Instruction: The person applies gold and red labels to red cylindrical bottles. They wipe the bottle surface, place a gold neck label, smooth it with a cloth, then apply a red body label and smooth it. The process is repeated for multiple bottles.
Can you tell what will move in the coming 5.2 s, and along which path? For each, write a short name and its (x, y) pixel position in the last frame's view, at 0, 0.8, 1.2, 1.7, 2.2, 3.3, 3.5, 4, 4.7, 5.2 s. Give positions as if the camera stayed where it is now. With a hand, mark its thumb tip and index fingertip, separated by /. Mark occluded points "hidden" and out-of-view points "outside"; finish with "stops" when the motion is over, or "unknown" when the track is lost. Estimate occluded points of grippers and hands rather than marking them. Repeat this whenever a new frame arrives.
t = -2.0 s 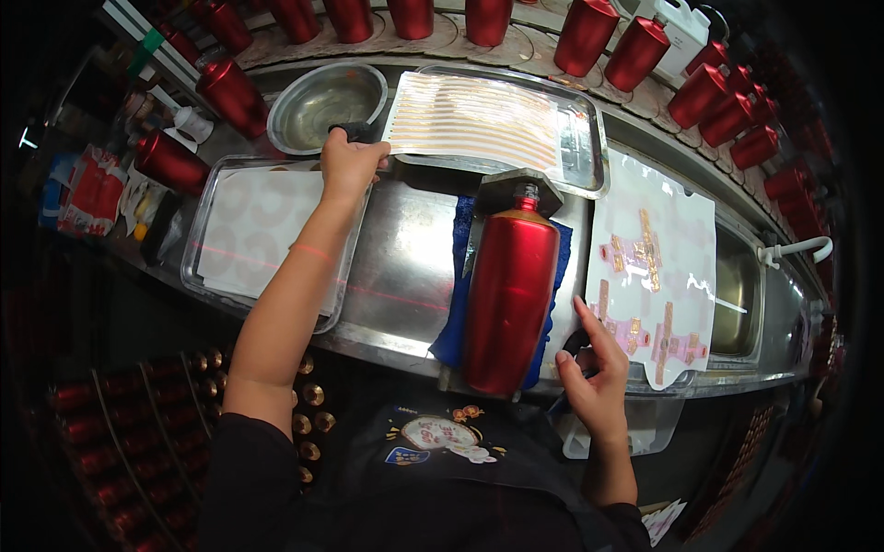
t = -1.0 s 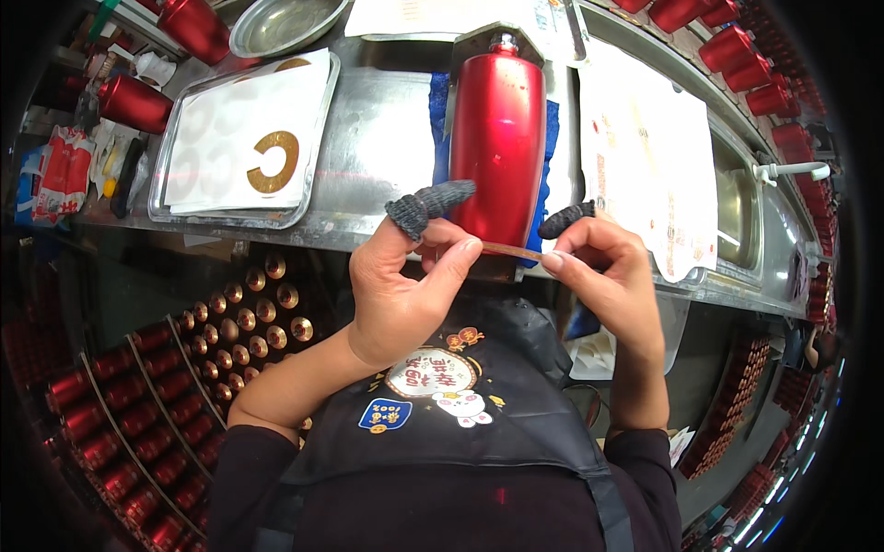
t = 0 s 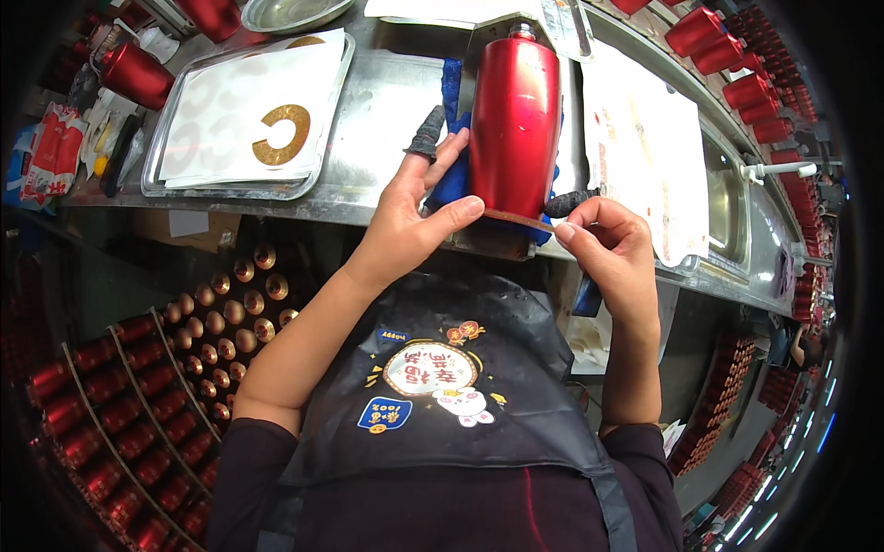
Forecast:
left hand: (484, 208)/(452, 130) (480, 199)/(452, 132) (497, 204)/(461, 130) (493, 207)/(458, 133) (491, 201)/(461, 133) (460, 251)/(471, 219) (459, 251)/(471, 222) (472, 247)/(498, 222) (451, 252)/(461, 208) (475, 242)/(498, 224)

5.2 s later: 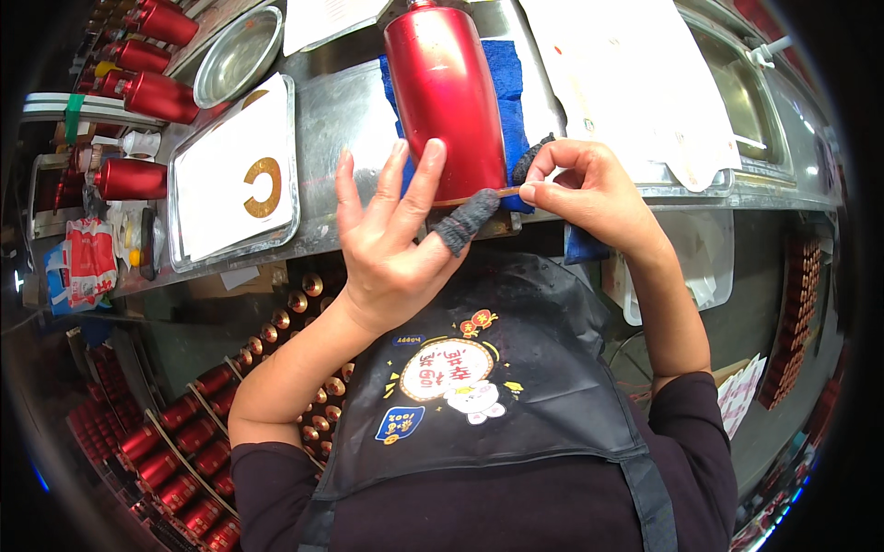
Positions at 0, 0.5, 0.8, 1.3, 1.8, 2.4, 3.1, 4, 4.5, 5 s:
thin gold strip label: (503, 193) (468, 202) (483, 198) (479, 197) (476, 204) (491, 198) (471, 202) (475, 204) (477, 206) (485, 201)
dark blue squeegee card: (583, 246) (578, 255) (587, 251) (576, 243) (588, 263) (589, 250) (581, 255) (579, 245) (589, 268) (590, 255)
left hand: (457, 229)/(468, 204) (441, 230)/(418, 176) (438, 243)/(432, 208) (471, 219)/(485, 188) (438, 248)/(422, 201) (437, 235)/(445, 203) (452, 231)/(425, 173) (476, 209)/(492, 171) (438, 251)/(421, 208) (443, 243)/(441, 207)
right hand: (521, 193)/(537, 192) (519, 202)/(532, 202) (526, 196)/(540, 197) (516, 194)/(528, 192) (528, 203)/(541, 206) (532, 194)/(541, 199) (520, 200)/(534, 203) (522, 192)/(531, 197) (530, 209)/(542, 211) (536, 195)/(546, 201)

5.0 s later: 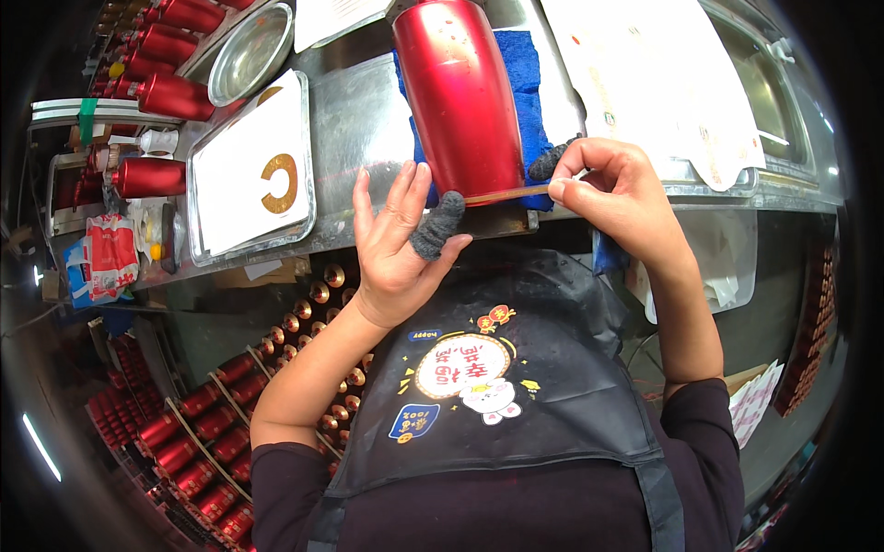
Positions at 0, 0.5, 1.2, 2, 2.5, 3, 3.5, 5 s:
thin gold strip label: (500, 196) (522, 188) (492, 199) (491, 197) (475, 202) (475, 202) stops
dark blue squeegee card: (606, 253) (593, 247) (597, 253) (588, 256) (562, 255) (529, 271) (539, 265) (516, 268)
left hand: (459, 238)/(455, 202) (490, 202)/(501, 166) (450, 235)/(437, 205) (487, 202)/(479, 144) (445, 238)/(417, 185) (468, 202)/(434, 149) (437, 198)/(418, 140) (458, 235)/(430, 190)
right hand: (552, 190)/(562, 196) (536, 190)/(547, 193) (543, 194)/(553, 199) (531, 196)/(533, 197) (508, 178)/(524, 183) (480, 198)/(524, 175) (505, 198)/(516, 182) (487, 189)/(513, 174)

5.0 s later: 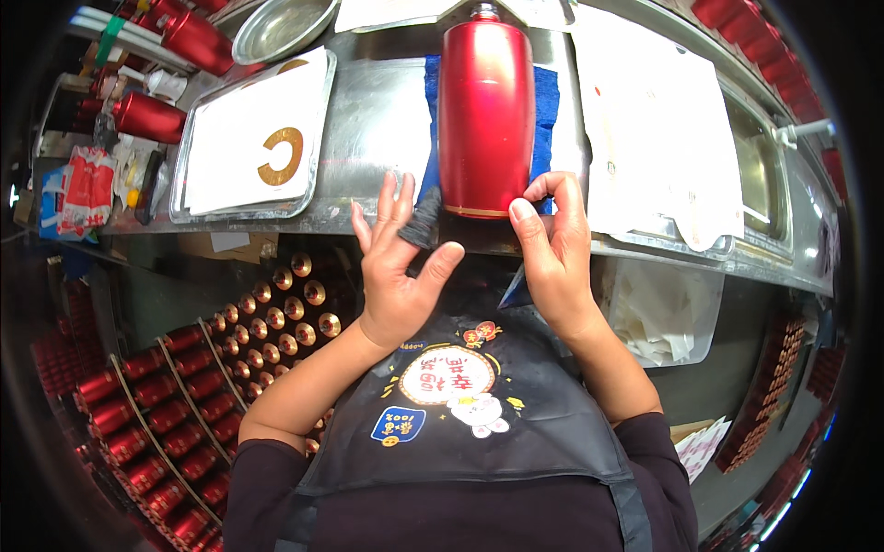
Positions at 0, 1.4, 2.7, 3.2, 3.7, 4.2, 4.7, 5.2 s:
red cylindrical bottle: (486, 115) (498, 111) (526, 104) (522, 110) (502, 114) (491, 119) (489, 117) (479, 133)
thin gold strip label: (482, 214) hidden hidden (519, 205) (496, 211) (490, 217) (498, 216) (493, 229)
red and gold body label: hidden hidden hidden hidden hidden hidden (681, 101) (639, 89)
dark blue squeegee card: (514, 287) (548, 280) hidden hidden hidden hidden hidden (681, 146)
left hand: (463, 246)/(443, 197) (504, 247)/(508, 220) (513, 184)/(430, 104) (519, 200)/(535, 138) (493, 209)/(463, 125) (491, 213)/(465, 139) (483, 219)/(476, 140) (478, 236)/(472, 161)
right hand: (503, 208)/(528, 200) (557, 217)/(552, 196) (522, 237)/(514, 226) (567, 253)/(547, 235) (539, 251)/(530, 233) (526, 268)/(520, 243) (564, 232)/(563, 205) (657, 103)/(650, 82)

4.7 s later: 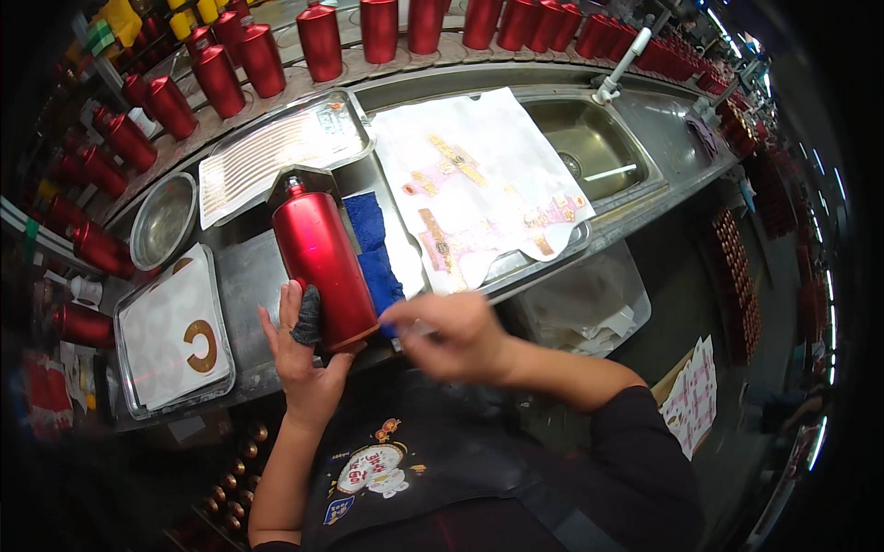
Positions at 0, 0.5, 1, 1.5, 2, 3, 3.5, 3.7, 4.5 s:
red cylindrical bottle: (325, 265) (324, 280) (329, 286) (348, 274) (324, 265) stops
red and gold body label: (449, 168) (444, 162) (460, 160) (457, 128) (330, 159) (331, 273) (332, 272) (333, 270) (339, 276)
dark blue squeegee card: hidden (503, 184) (491, 132) (503, 127) (423, 113) (448, 352) (436, 339) hidden hidden
left hand: (355, 343)/(316, 291) (359, 357)/(323, 307) (370, 364)/(319, 306) (386, 362)/(347, 308) (244, 233)/(291, 239) (297, 320)/(280, 302) (299, 313)/(256, 268) (354, 318)/(315, 252) (356, 335)/(311, 265)
right hand: (407, 326)/(392, 309) (466, 162)/(455, 147) (460, 131)/(456, 106) (470, 97)/(473, 99) (345, 76)/(350, 94) (411, 278)/(408, 292) (407, 272)/(402, 226) (360, 307)/(330, 245) (373, 320)/(347, 254)

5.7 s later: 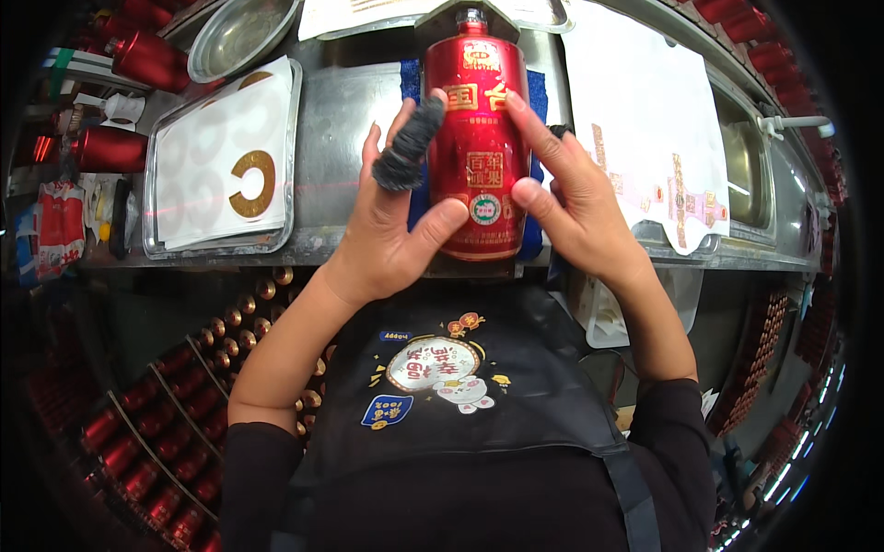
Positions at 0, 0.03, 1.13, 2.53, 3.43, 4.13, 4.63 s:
red and gold body label: (482, 149) (482, 148) (479, 147) (500, 163) (497, 151) (492, 149) (483, 137)
dark blue squeegee card: hidden hidden hidden (543, 128) (539, 49) (569, 74) (486, 198)
left hand: (462, 214)/(438, 113) (460, 213)/(436, 111) (465, 228)/(453, 124) (488, 230)/(417, 126) (477, 202)/(407, 116) (466, 90)/(461, 62) (434, 222)/(428, 157)
right hand: (511, 194)/(509, 112) (512, 194)/(509, 112) (504, 232)/(509, 125) (530, 123)/(539, 88) (520, 41)/(526, 11) (546, 75)/(555, 49) (504, 254)/(484, 248)

